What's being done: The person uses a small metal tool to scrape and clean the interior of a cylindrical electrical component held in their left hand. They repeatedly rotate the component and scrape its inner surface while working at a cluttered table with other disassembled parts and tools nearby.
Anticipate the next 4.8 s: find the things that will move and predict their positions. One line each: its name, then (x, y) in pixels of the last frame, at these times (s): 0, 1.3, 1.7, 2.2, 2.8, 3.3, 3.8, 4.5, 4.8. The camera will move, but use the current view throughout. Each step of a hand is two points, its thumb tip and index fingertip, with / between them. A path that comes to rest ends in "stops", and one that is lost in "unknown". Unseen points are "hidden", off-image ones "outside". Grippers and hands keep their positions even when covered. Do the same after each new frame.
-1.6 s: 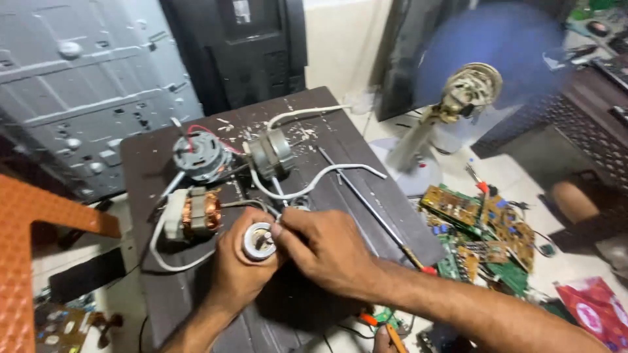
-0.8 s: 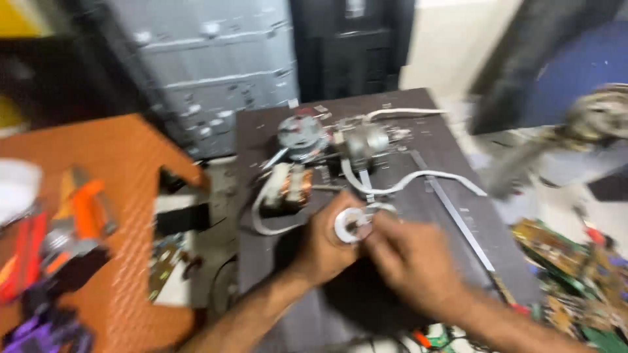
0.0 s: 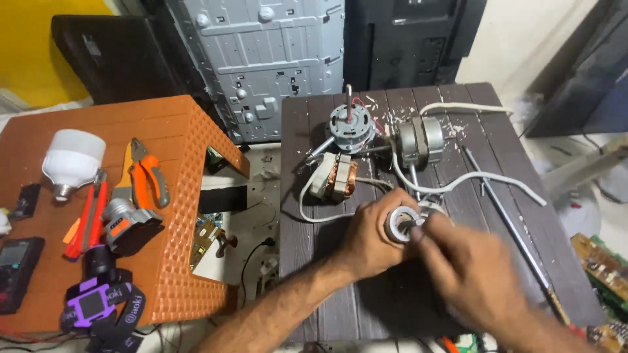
small thin metal scraping tool: (420, 222) (422, 223) (416, 229) (404, 245) (417, 221) (414, 231) (406, 240) (417, 223) (419, 217)
left hand: (421, 240)/(414, 220) (428, 253)/(409, 215) (424, 246)/(415, 226) (417, 244)/(411, 225) (416, 247)/(413, 226) (420, 250)/(413, 227) (422, 244)/(414, 225) (423, 248)/(414, 224) (416, 246)/(415, 226)
right hand: (416, 241)/(437, 255) (435, 220)/(453, 250) (415, 242)/(434, 261) (406, 249)/(426, 264) (420, 228)/(422, 242) (413, 245)/(425, 256) (410, 244)/(426, 251) (415, 234)/(432, 252) (421, 226)/(434, 244)

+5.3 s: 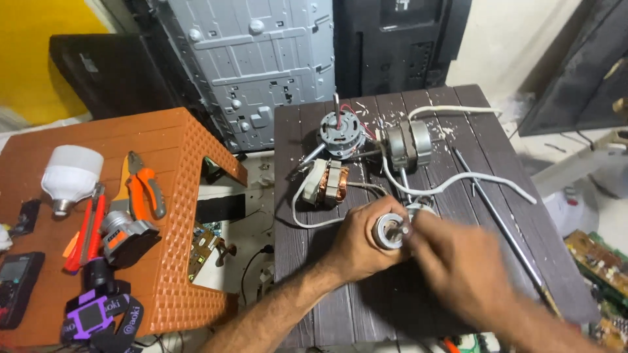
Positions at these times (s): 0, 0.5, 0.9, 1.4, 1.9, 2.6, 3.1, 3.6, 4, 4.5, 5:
small thin metal scraping tool: (406, 227) (395, 246) (401, 230) (408, 223) (396, 241) (394, 246) (412, 218) (404, 221) (398, 236) (404, 217) (404, 218)
left hand: (413, 249)/(405, 228) (409, 244)/(402, 229) (411, 245)/(401, 228) (407, 246)/(399, 226) (405, 254)/(399, 233) (412, 251)/(400, 229) (402, 245)/(396, 225) stops
right hand: (409, 241)/(429, 251) (402, 246)/(423, 262) (402, 243)/(421, 253) (413, 226)/(436, 252) (401, 247)/(420, 260) (401, 247)/(413, 262) (413, 228)/(432, 245) (406, 227)/(427, 244) (400, 242)/(419, 253) (404, 225)/(425, 240) (407, 230)/(425, 244)

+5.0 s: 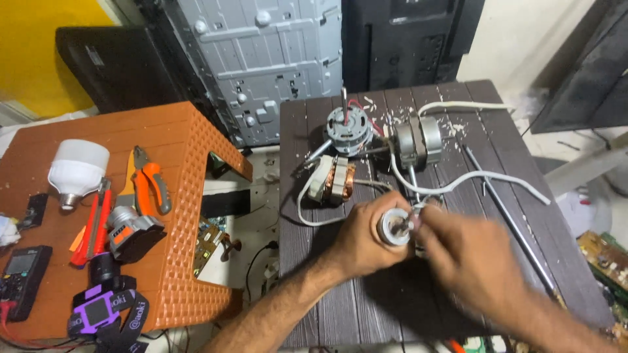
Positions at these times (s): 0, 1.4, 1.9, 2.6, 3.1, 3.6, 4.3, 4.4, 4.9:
small thin metal scraping tool: (412, 218) (440, 192) (419, 219) (413, 216) (412, 215) (408, 228) (406, 229) (402, 241) (412, 220)
left hand: (412, 244)/(408, 225) (417, 245)/(412, 228) (417, 252)/(415, 217) (414, 248)/(410, 227) (411, 247)/(410, 226) (421, 253)/(414, 229) (416, 249)/(409, 227) (411, 242)/(408, 226) (411, 247)/(410, 228)
right hand: (415, 230)/(434, 244) (443, 191)/(469, 222) (423, 223)/(443, 248) (415, 224)/(430, 240) (411, 226)/(431, 242) (411, 241)/(429, 251) (411, 246)/(428, 248) (408, 245)/(429, 249) (414, 229)/(434, 248)

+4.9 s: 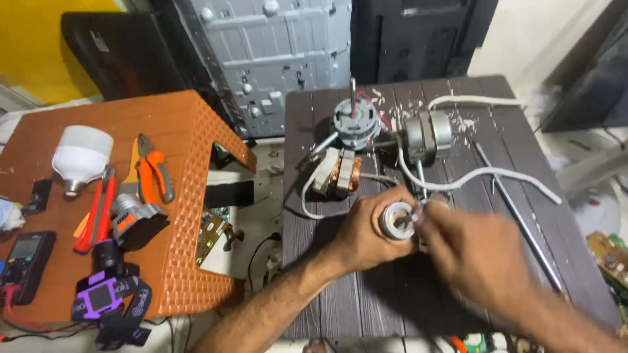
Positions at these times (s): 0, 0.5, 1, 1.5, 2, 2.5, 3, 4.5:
small thin metal scraping tool: (416, 214) (416, 209) (433, 183) (420, 217) (412, 219) (414, 224) (404, 233) (416, 206)
left hand: (415, 242)/(414, 222) (414, 241)/(413, 220) (418, 242)/(412, 226) (421, 245)/(410, 210) (423, 241)/(414, 218) stops
right hand: (418, 223)/(438, 242) (421, 221)/(435, 238) (431, 185)/(439, 204) (424, 219)/(436, 245) (415, 233)/(434, 241) (413, 234)/(434, 241) (411, 236)/(432, 248) (422, 214)/(440, 230)

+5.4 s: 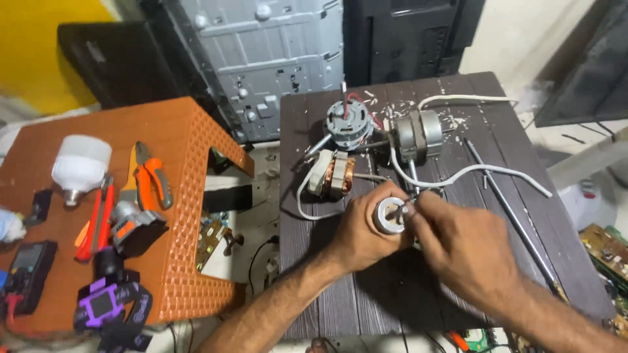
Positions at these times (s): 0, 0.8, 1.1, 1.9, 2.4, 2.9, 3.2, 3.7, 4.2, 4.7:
small thin metal scraping tool: (406, 206) (398, 229) (408, 211) (406, 217) (397, 228) (401, 227) (406, 205) (440, 189) (411, 210) (406, 211)
right hand: (413, 215)/(427, 230) (402, 232)/(423, 246) (409, 217)/(428, 231) (407, 229)/(426, 239) (404, 229)/(424, 246) (411, 234)/(425, 240) (412, 213)/(427, 232) (443, 192)/(460, 225) (411, 219)/(427, 237) (409, 224)/(420, 239)

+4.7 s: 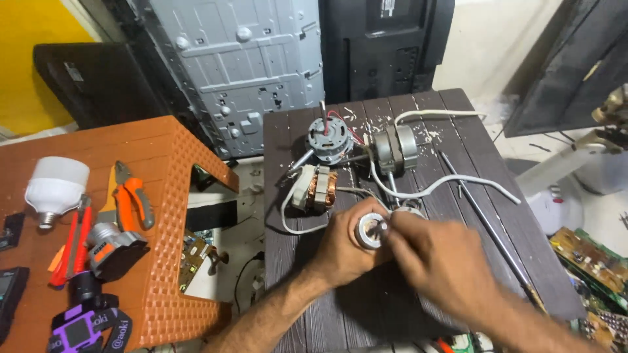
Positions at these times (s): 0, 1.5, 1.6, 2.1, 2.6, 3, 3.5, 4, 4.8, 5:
small thin metal scraping tool: (386, 224) (386, 220) (386, 220) (374, 247) (380, 228) (391, 220) (385, 222) (386, 219) (379, 240) (380, 240)
left hand: (399, 248)/(387, 233) (387, 245)/(383, 230) (392, 247)/(383, 230) (386, 238)/(376, 224) (392, 246)/(380, 229) (391, 240)/(377, 226) (392, 261)/(379, 229) (391, 254)/(382, 240) stops
right hand: (389, 236)/(400, 250) (389, 228)/(411, 247) (388, 227)/(408, 243) (377, 247)/(401, 260) (382, 239)/(396, 252) (396, 226)/(417, 250) (387, 235)/(399, 245) (388, 232)/(398, 248) (383, 246)/(391, 259) (383, 247)/(387, 255)

